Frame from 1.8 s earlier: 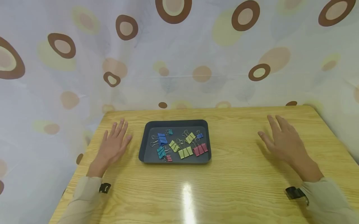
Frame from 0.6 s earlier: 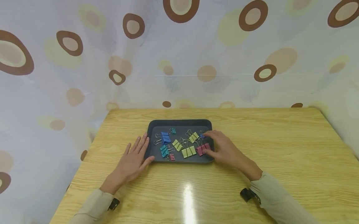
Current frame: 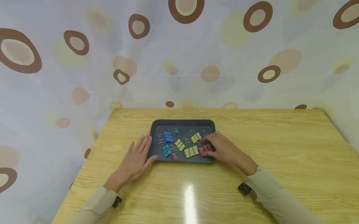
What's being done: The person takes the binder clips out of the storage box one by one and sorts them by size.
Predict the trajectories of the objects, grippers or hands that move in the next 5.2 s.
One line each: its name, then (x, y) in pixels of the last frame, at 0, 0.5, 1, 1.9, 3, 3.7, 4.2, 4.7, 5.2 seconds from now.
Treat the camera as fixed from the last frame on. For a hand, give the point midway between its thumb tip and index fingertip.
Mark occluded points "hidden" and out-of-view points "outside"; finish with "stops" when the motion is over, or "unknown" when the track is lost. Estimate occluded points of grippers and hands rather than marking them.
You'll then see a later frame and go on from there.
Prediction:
large pink binder clip: (205, 149) (204, 151) (207, 144) (225, 131) (229, 125) stops
right hand: (206, 147) (207, 147) (208, 141) (229, 128) (233, 122) (234, 122) (234, 118) (214, 129) (197, 143)

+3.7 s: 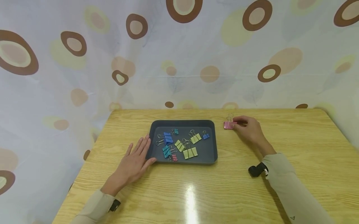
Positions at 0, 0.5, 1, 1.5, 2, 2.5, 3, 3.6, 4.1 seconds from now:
large yellow binder clip: (190, 152) (190, 152) (190, 152) (190, 152) (190, 153) (189, 152) (189, 147) (207, 133) (237, 118)
right hand: (234, 122) (234, 118) (214, 129) (196, 143) (192, 152) (192, 151) (193, 147) (211, 130) (240, 117)

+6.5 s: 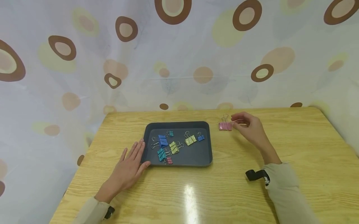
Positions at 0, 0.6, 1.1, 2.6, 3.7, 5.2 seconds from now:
medium yellow binder clip: (191, 140) (191, 140) (191, 140) (191, 135) (223, 138) hidden
right hand: (233, 120) (206, 130) (196, 135) (194, 133) (226, 135) (218, 132)

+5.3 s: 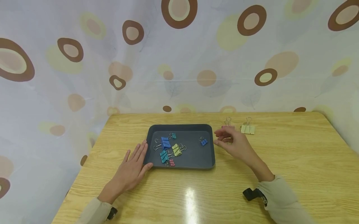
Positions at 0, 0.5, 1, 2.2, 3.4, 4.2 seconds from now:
medium yellow binder clip: (177, 150) (177, 150) (177, 150) (185, 146) (211, 138) (239, 138)
right hand: (217, 137) (195, 145) (184, 146) (189, 144) (217, 138) (245, 136)

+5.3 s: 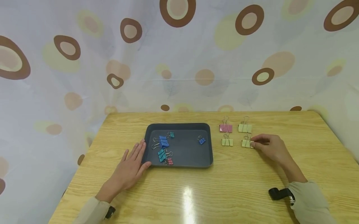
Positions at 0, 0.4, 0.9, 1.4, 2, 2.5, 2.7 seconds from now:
right hand: (251, 140) (255, 137) (244, 134) (218, 138) (184, 140) (170, 140) (168, 140)

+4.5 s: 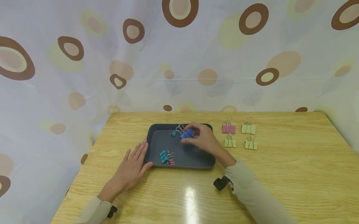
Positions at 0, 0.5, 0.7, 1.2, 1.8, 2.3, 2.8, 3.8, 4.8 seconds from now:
large blue binder clip: (187, 134) (198, 134) (203, 135) (220, 129) (243, 125) (264, 124) (271, 127) (270, 131) (269, 131)
right hand: (186, 135) (200, 132) (206, 132) (224, 127) (247, 124) (269, 122) (274, 125) (272, 128) (264, 122)

